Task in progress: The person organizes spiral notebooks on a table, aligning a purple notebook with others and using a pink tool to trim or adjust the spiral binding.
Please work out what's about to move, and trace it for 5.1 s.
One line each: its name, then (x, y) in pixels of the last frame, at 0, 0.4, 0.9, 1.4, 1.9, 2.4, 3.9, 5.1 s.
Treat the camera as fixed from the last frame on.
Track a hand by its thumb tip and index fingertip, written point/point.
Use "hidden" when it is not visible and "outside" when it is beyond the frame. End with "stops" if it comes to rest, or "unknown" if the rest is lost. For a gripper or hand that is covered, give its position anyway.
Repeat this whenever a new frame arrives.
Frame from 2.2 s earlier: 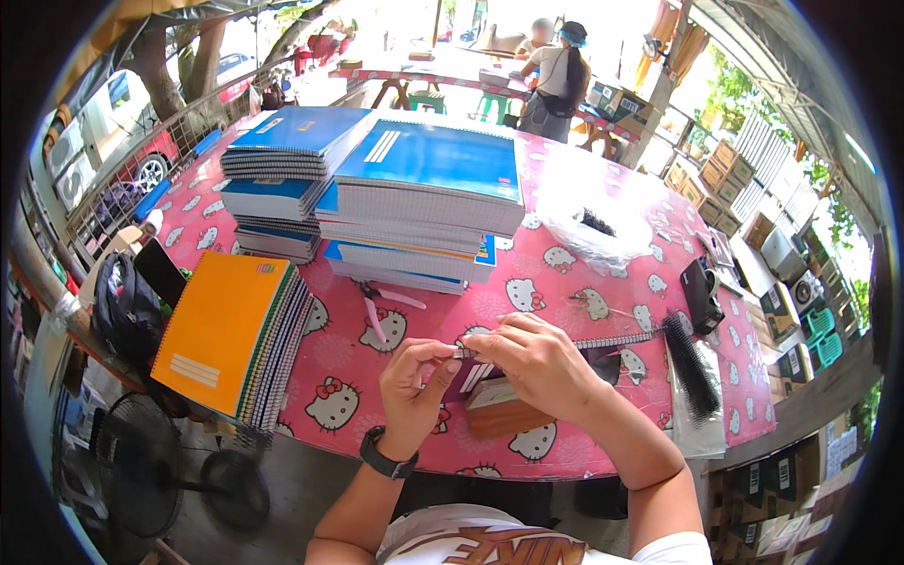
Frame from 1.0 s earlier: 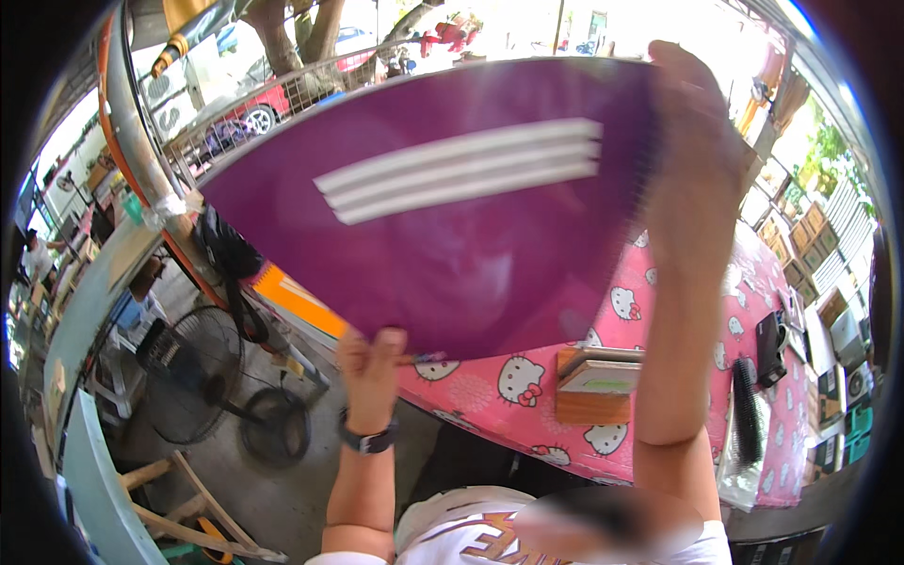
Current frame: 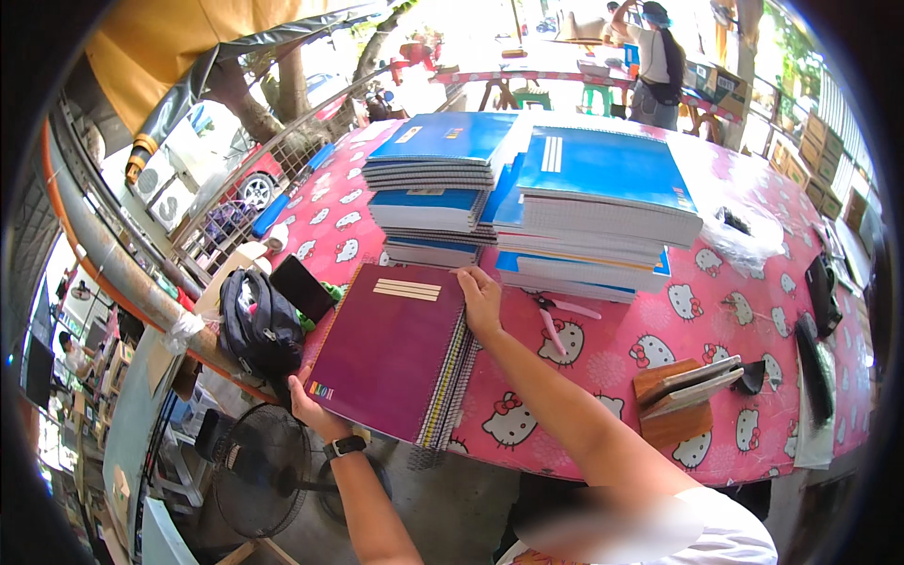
pink-handled cutting pliers: (554, 312) (554, 312) (554, 312) (554, 312) (554, 312) (554, 312) (451, 422) (442, 423)
wooden binding stand with green label: (681, 398) (681, 398) (681, 398) (681, 398) (689, 400) (680, 366) stops
left hand: (284, 381)/(308, 366) (287, 376)/(306, 362) (291, 400)/(304, 378) (349, 420)/(353, 402) (407, 447)/(399, 430) (418, 432)/(385, 430) (415, 437)/(400, 437) (413, 438)/(399, 437)
right hand: (458, 272)/(449, 273) (462, 267)/(463, 258) (651, 458)/(637, 444) (710, 428)/(718, 411) (666, 442)/(667, 427) (560, 358)/(570, 325) (469, 429)/(464, 404) (457, 429)/(467, 410)

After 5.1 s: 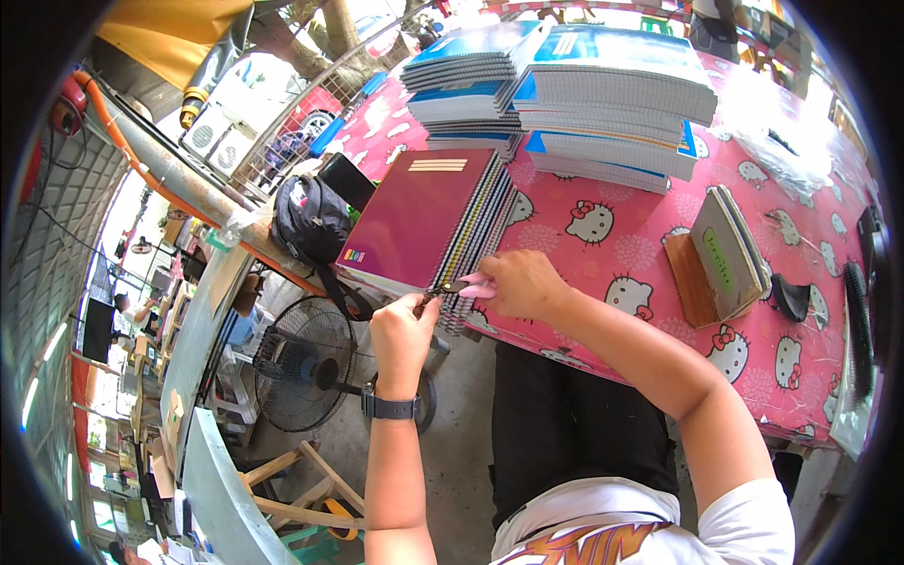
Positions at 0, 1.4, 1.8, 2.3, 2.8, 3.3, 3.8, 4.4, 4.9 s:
pink-handled cutting pliers: (463, 287) (474, 288) (472, 294) (485, 289) (469, 301) (478, 294) stops
left hand: (435, 300)/(423, 301) (437, 307)/(426, 307) (439, 307)/(429, 307) (434, 307)/(428, 308) (441, 312)/(430, 312) (443, 312)/(436, 316) (445, 313)/(433, 309) (448, 311)/(443, 315) (449, 311)/(445, 317)
right hand: (482, 299)/(493, 281) (491, 303)/(491, 272) (487, 305)/(491, 278) (490, 303)/(500, 285) (489, 308)/(493, 286) (496, 302)/(497, 276) (491, 306)/(498, 288) (503, 309)/(501, 282) (500, 304)/(499, 283)

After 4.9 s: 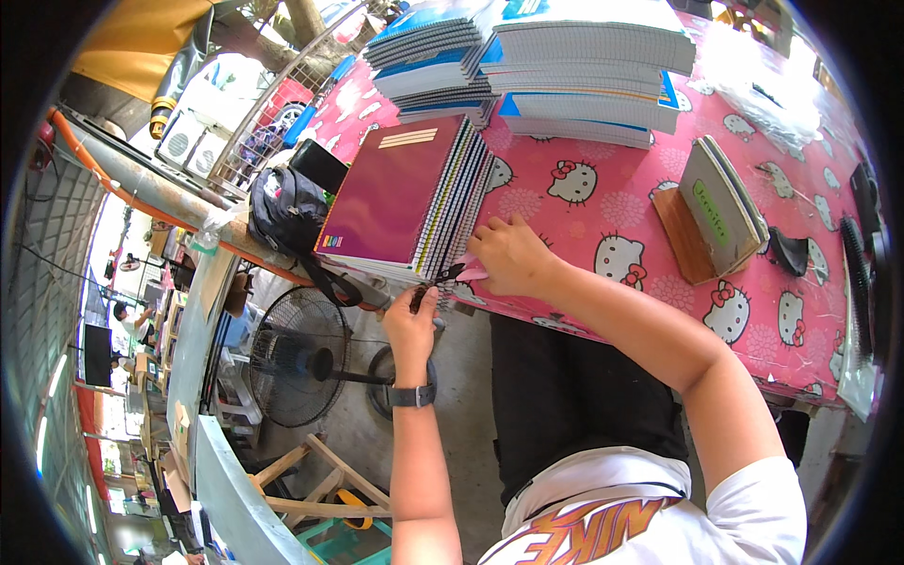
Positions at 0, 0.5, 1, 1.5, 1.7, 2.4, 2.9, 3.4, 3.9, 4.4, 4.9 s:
bunch of black spiral coil offcuts: (418, 299) (418, 301) (426, 301) (424, 302) (413, 310) (423, 305) (423, 307) (429, 305) stops
left hand: (435, 286)/(432, 292) (435, 289)/(433, 294) (442, 292)/(431, 293) (436, 292)/(423, 291) (423, 294)/(424, 294) (442, 292)/(438, 296) (442, 292)/(436, 298) (446, 293)/(441, 295) (451, 294)/(444, 295) (447, 294)/(451, 298) (447, 294)/(452, 300)
right hand: (487, 274)/(484, 252) (495, 276)/(492, 249) (489, 282)/(489, 255) (485, 283)/(494, 266) (499, 283)/(492, 252) (495, 287)/(491, 253) (489, 288)/(491, 264) (504, 281)/(494, 249) (497, 282)/(501, 266) (500, 283)/(500, 260) (494, 287)/(504, 275)

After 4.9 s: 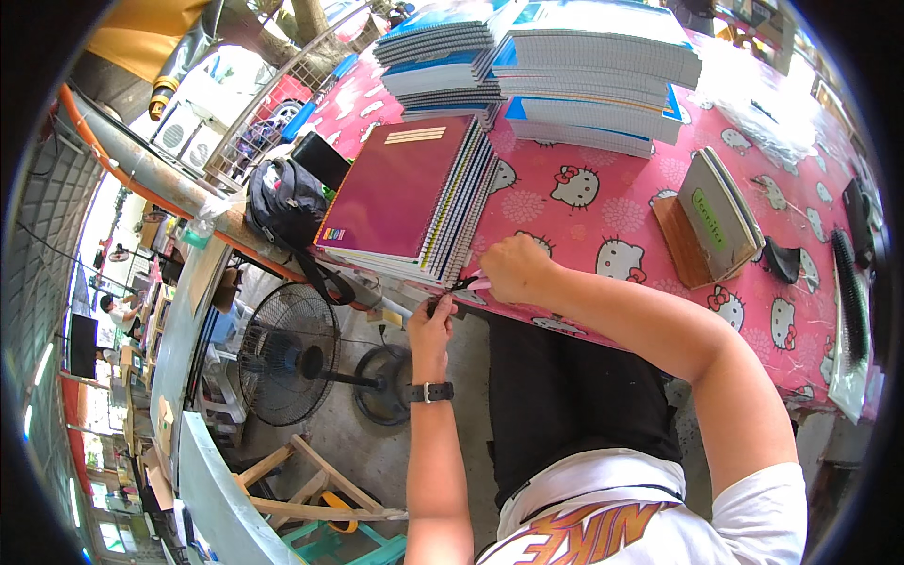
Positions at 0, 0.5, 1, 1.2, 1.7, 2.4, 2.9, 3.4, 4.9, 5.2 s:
pink-handled cutting pliers: (475, 281) (546, 234) (546, 234) (546, 234) (546, 234) (546, 234) (546, 234) (546, 234) (437, 289) (444, 299)
bunch of black spiral coil offcuts: (432, 307) (486, 306) (711, 363) (843, 418) hidden hidden hidden hidden hidden hidden
left hand: (445, 293)/(449, 300) (501, 301)/(494, 291) (674, 375)/(681, 343) (664, 351)/(668, 333) (615, 365)/(618, 338) (393, 279)/(405, 276) (375, 261)/(393, 271) (355, 259)/(388, 247) (370, 257)/(389, 253) (367, 256)/(392, 252)
right hand: (492, 287)/(502, 276) (530, 261)/(524, 243) (729, 335)/(710, 346) (856, 405)/(848, 400) unknown

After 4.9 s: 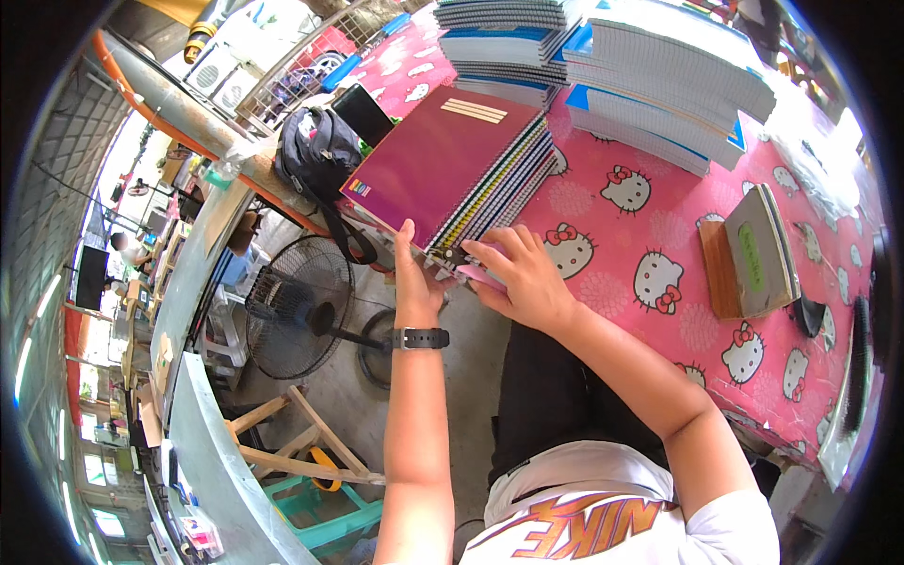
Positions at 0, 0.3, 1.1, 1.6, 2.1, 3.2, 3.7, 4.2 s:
stack of spiral notebooks with orange cover: (484, 194) (487, 194) (483, 201) (484, 199) (483, 199) (468, 206) stops
pink-handled cutting pliers: (475, 270) (479, 280) (480, 277) (475, 280) (473, 285) (456, 290) (467, 294) (455, 296)
left hand: (406, 223)/(424, 222) (403, 222)/(429, 220) (402, 223)/(426, 225) (397, 224)/(428, 226) (400, 225)/(425, 224) (377, 224)/(416, 223) stops
right hand: (481, 284)/(468, 245) (472, 268)/(463, 273) (482, 295)/(477, 262) (475, 293)/(469, 279) (476, 299)/(471, 268) (472, 312)/(460, 266) (461, 302)/(448, 286) (464, 313)/(456, 270)

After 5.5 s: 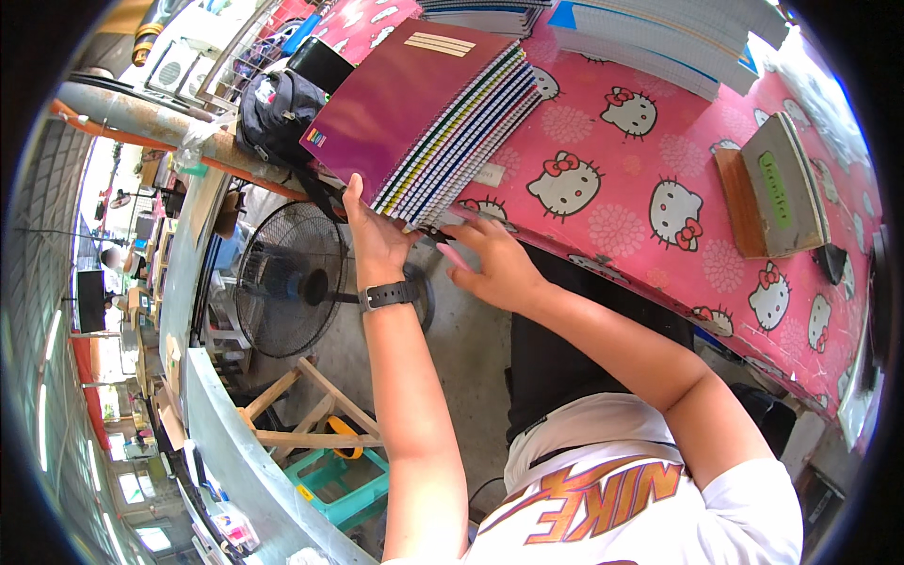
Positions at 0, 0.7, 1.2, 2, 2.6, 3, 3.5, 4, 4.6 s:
purple spiral notebook: (401, 105) (399, 106) (402, 104) (401, 105) (399, 108) (452, 132) (511, 140) (505, 159) (488, 128)
stack of spiral notebooks with orange cover: (451, 143) (449, 143) (451, 141) (448, 144) (451, 143) (531, 155) (548, 239) (526, 251) (537, 183)
pink-handled cutting pliers: (449, 247) (454, 252) (459, 248) (456, 251) (676, 181) (728, 193) (743, 203) stops
left hand: (348, 178)/(393, 170) (348, 180)/(392, 172) (349, 177)/(395, 175) (346, 178)/(397, 175) (347, 183)/(399, 172) (469, 218)/(485, 219) (404, 263)/(437, 209) (386, 107)/(418, 107) (408, 260)/(432, 254)
right hand: (456, 268)/(449, 224) (455, 275)/(447, 231) (467, 268)/(456, 227) (462, 268)/(452, 232) (669, 209)/(676, 159) (719, 215)/(729, 176) (648, 253)/(657, 221) (645, 241)/(633, 233) (574, 50)/(555, 69)

